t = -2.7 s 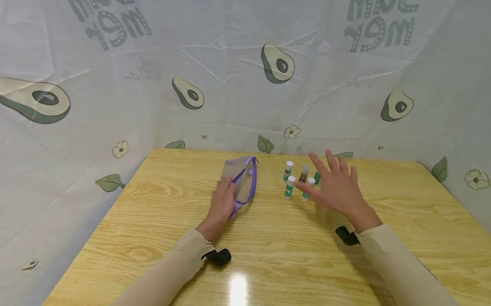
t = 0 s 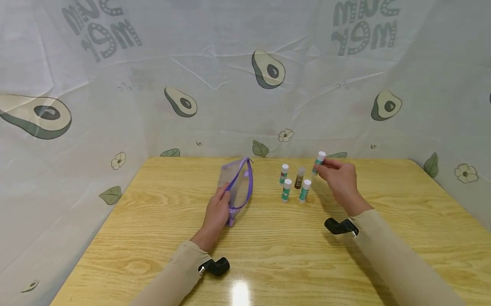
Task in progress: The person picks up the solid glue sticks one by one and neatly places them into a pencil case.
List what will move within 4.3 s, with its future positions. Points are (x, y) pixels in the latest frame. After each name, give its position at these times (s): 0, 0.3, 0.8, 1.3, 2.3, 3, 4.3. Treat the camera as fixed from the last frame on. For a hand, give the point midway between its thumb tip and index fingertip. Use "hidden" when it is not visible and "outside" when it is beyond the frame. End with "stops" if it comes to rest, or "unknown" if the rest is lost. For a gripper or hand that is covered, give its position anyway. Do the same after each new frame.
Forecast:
green glue stick with white cap: (318, 163) (320, 154) (321, 145) (318, 140) (273, 139) (248, 146) (248, 177)
right hand: (322, 161) (324, 153) (324, 143) (321, 139) (277, 138) (251, 145) (252, 175)

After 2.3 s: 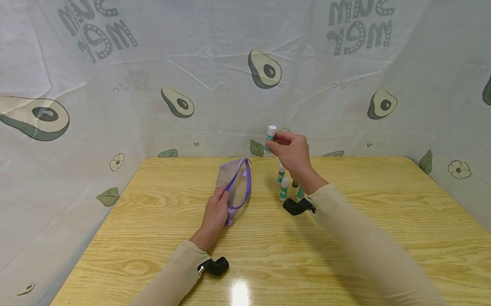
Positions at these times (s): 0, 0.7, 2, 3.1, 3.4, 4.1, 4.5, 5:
green glue stick with white cap: (270, 139) (245, 146) (246, 177) (238, 184) stops
right hand: (274, 138) (248, 145) (250, 175) (252, 175) (251, 173) (247, 164) (248, 160) (250, 158)

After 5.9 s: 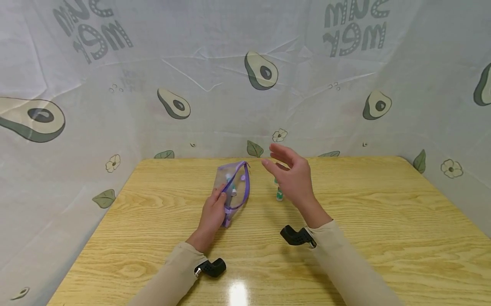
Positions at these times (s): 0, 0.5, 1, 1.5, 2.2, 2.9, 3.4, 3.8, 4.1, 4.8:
green glue stick with white cap: (299, 189) (299, 189) (299, 189) (299, 189) (299, 189) (299, 190) (299, 189) (298, 189) (304, 182) (304, 168)
right hand: (271, 153) (304, 150) (319, 148) (313, 158) (306, 173) (304, 182) (303, 185) (303, 184) (308, 177) (310, 162)

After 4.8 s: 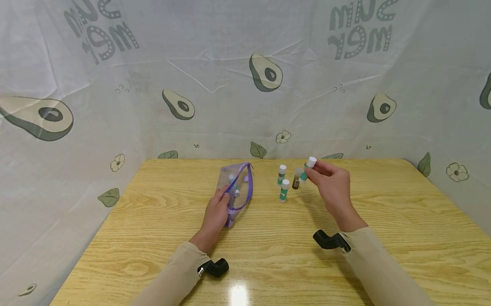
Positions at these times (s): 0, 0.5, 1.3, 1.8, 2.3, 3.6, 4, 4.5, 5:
green glue stick with white cap: (308, 170) (300, 159) (289, 149) (286, 147) (279, 147) (251, 150) (247, 160) (244, 170) (245, 178)
right hand: (314, 164) (306, 152) (296, 142) (292, 139) (286, 140) (257, 144) (251, 154) (249, 163) (250, 172)

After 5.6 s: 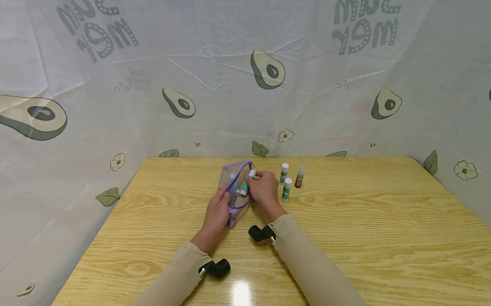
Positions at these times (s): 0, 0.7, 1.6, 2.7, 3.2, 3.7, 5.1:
right hand: (255, 176) (256, 170) (247, 154) (271, 151) (289, 148) (299, 148) (314, 147)

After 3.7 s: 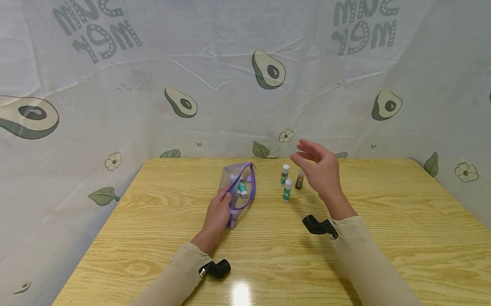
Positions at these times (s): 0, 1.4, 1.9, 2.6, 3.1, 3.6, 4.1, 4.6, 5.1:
right hand: (301, 147) (315, 146) (310, 155) (305, 167) (304, 172) (304, 174) (305, 175) (306, 174) (308, 170)

